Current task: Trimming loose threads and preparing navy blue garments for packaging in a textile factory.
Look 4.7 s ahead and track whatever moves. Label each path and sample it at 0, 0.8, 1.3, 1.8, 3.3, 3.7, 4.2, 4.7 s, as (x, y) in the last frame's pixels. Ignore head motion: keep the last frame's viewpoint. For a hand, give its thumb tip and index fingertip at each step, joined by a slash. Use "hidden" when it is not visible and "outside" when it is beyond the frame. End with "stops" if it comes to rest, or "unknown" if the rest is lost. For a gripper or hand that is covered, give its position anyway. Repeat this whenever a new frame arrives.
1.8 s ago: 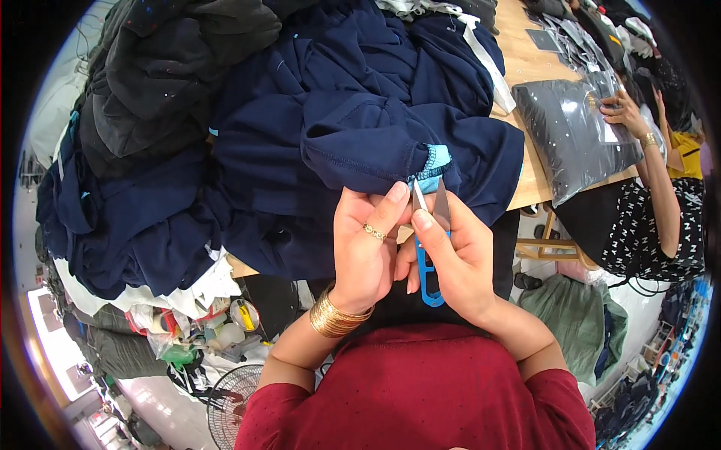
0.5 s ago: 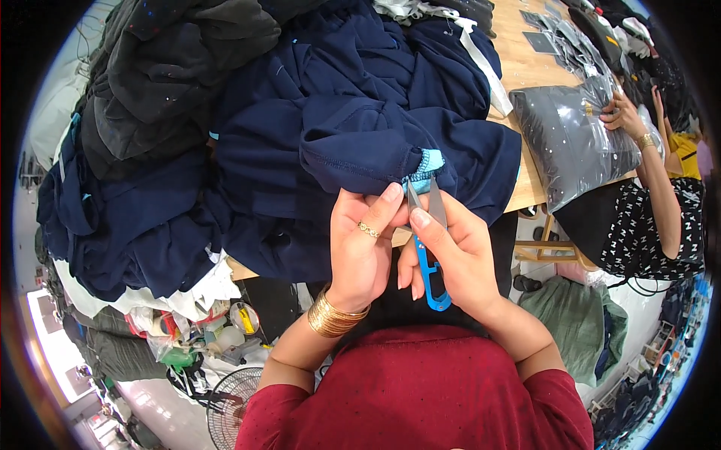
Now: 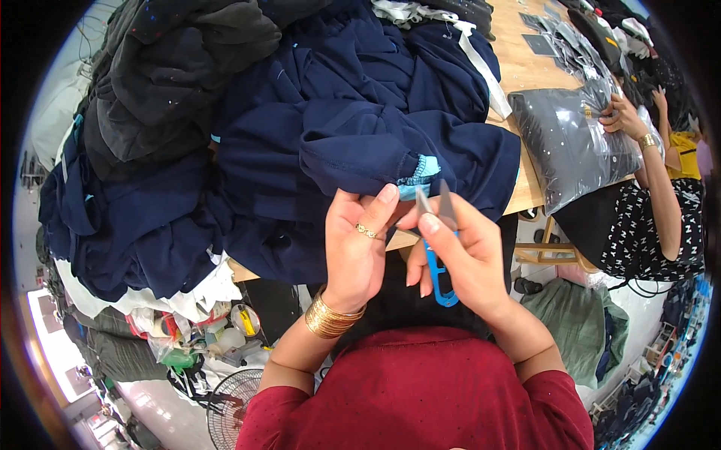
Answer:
blue thread snips: (437, 245) (491, 122) (498, 118) (499, 119) hidden (453, 210) (416, 236) (431, 193)
navy pants with light blue stripes: (366, 166) (337, 201) (357, 189) (371, 195) (386, 206) (376, 209) (377, 207) (382, 204)
left hand: (382, 186)/(386, 160) (139, 268)/(143, 249) (245, 205)/(231, 186) (295, 229)/(283, 214) (363, 211)/(378, 202) (360, 212)/(373, 204) (362, 215)/(379, 207) (365, 216)/(380, 208)
right hand: (434, 214)/(413, 217) (490, 127)/(502, 116) (498, 126)/(507, 120) (496, 126)/(507, 126) (522, 126)/(529, 132) (453, 217)/(449, 192) (399, 251)/(421, 225) (431, 197)/(451, 180)

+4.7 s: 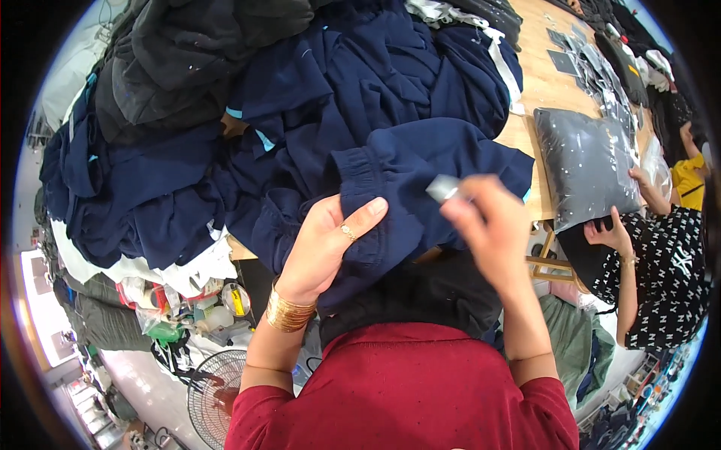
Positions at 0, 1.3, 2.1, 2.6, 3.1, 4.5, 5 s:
blue thread snips: (451, 192) (535, 125) stops
navy pants with light blue stripes: (400, 197) (500, 241) (511, 203) (482, 204) (610, 284) (602, 295) (407, 126)
left hand: (382, 206)/(396, 200) (511, 179)/(515, 165) (516, 438)/(516, 408) (409, 169)/(402, 127) (498, 254)/(498, 226) (563, 217)/(581, 193) (212, 41)/(226, 34)
right hand: (449, 196)/(469, 182) (574, 204)/(574, 196) unknown

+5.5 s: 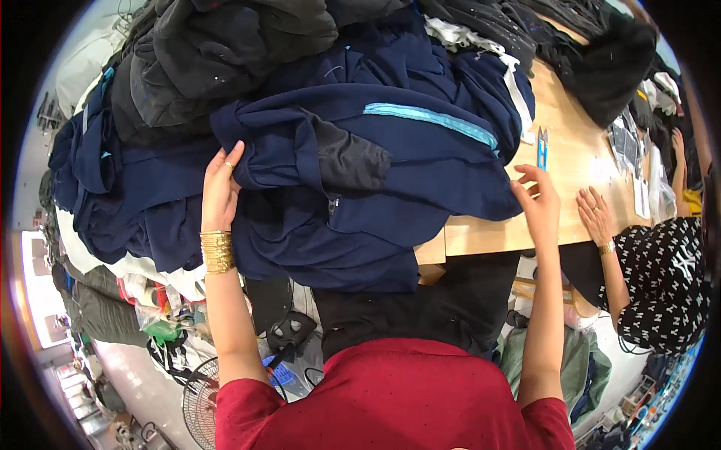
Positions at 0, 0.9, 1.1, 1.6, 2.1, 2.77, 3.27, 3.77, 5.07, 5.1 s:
navy pants with light blue stripes: (366, 180) (342, 179) (338, 179) (313, 180) (340, 192) (384, 192) (418, 193) (476, 102) (420, 171) (420, 172)
left hand: (235, 145)/(236, 140) (287, 252)/(288, 234) (268, 205)/(249, 191) (231, 197)/(240, 178) (228, 199)/(236, 194) (209, 181)/(221, 168) (196, 159)/(211, 142) (105, 70)/(119, 42) (304, 145)/(291, 135) (302, 145)/(293, 139)
right hand: (514, 186)/(518, 171) (427, 192)/(417, 186) (423, 172)/(405, 162) (323, 91)/(319, 99) (430, 75)/(424, 72) (522, 145)/(517, 150) (566, 154)/(556, 151) (664, 198)/(660, 176) (511, 151)/(510, 160) (512, 152)/(511, 161)

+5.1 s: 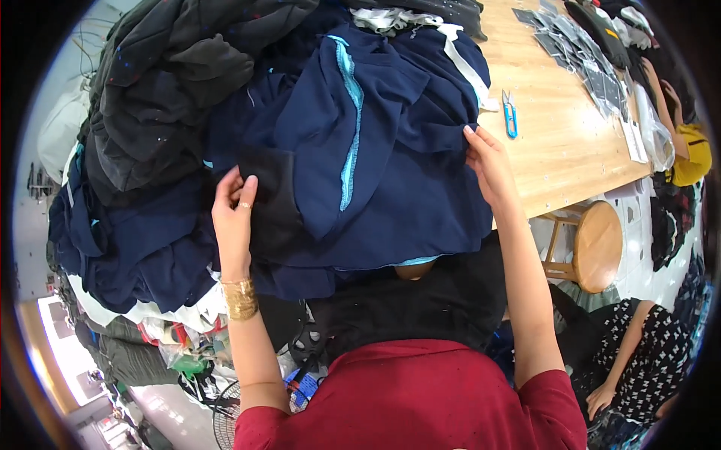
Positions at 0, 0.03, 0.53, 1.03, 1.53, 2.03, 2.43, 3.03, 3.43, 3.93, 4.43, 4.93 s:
blue thread snips: (509, 116) (509, 116) (509, 116) (509, 116) (506, 107) (515, 133) (434, 219) (431, 219) (440, 206) (439, 216) stops
navy pants with light blue stripes: (366, 174) (367, 176) (364, 167) (352, 171) (338, 171) (336, 171) (337, 176) stops
left hand: (250, 180)/(240, 172) (249, 180)/(243, 175) (266, 201)/(258, 191) (407, 181)/(418, 174) (389, 221)/(385, 208) (383, 223)/(379, 205) (387, 227)/(385, 213) (392, 231)/(392, 218) (387, 227)/(387, 207) (387, 226)/(387, 208) (386, 223)/(390, 210) (389, 225)/(393, 211)
right hand: (465, 126)/(466, 137) (465, 128)/(467, 138) (477, 155)/(467, 153) (437, 207)/(431, 193) (505, 116)/(516, 108) (518, 124)/(503, 123) (421, 234)/(439, 208) (416, 235)/(435, 207) (423, 227)/(441, 203) (427, 231)/(448, 209) (425, 235)/(446, 213) (426, 237)/(447, 214)

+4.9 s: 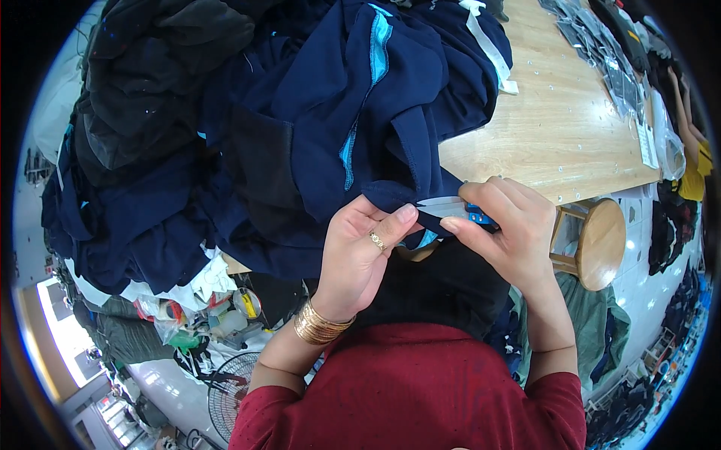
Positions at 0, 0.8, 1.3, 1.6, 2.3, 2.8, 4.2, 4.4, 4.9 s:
blue thread snips: (462, 210) (467, 215) (514, 173) (503, 205) (563, 153) (560, 133) stops
navy pants with light blue stripes: (349, 152) (348, 153) (353, 154) (350, 158) (359, 149) (351, 150) (312, 167) (330, 169) (383, 233)
left hand: (405, 209)/(409, 194) (403, 209)/(411, 196) (416, 216)/(414, 198) (420, 226)/(421, 199) (301, 212)/(293, 181) (271, 168)/(241, 152) (190, 199)/(182, 190) (272, 220)/(228, 154) (495, 305)/(478, 321)
right hand: (444, 225)/(469, 201) (448, 223)/(475, 203) (469, 171)/(469, 168) (466, 203)/(473, 187) (544, 153)/(548, 142) (451, 33)/(457, 17) (451, 75)/(448, 71) (407, 213)/(415, 195) (573, 137)/(566, 130)

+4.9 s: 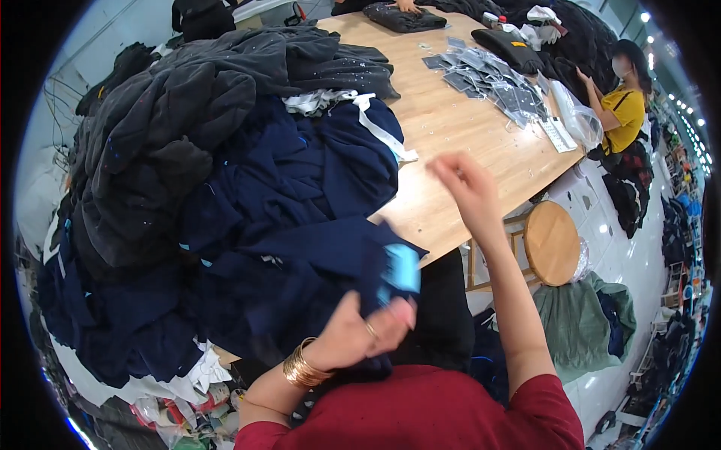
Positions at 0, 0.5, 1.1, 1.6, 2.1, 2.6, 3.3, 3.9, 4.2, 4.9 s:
navy pants with light blue stripes: (321, 287) (323, 270) (338, 272) (342, 267) (317, 249) (310, 223) stops
white fabric strip: (382, 133) (402, 131) (461, 248) (427, 166) (490, 131) (508, 119) (520, 155) (467, 202) (451, 205) (435, 263)
left hand: (402, 306)/(403, 326) (282, 237)/(299, 251) (370, 212)/(379, 209) (352, 221)/(343, 230) (282, 151)/(265, 132) (522, 124)/(529, 139) (506, 202)/(519, 220) (424, 235)/(435, 243) (408, 237)/(412, 243) (438, 264)/(434, 267)
right hand: (441, 175)/(437, 172) (413, 134)/(409, 140) (394, 196)/(381, 188) (468, 135)/(474, 147) (513, 88)/(513, 111) (525, 78)/(517, 97) (544, 102)/(538, 113) (506, 171)/(499, 162) (497, 179)/(500, 169) (439, 266)/(437, 251)

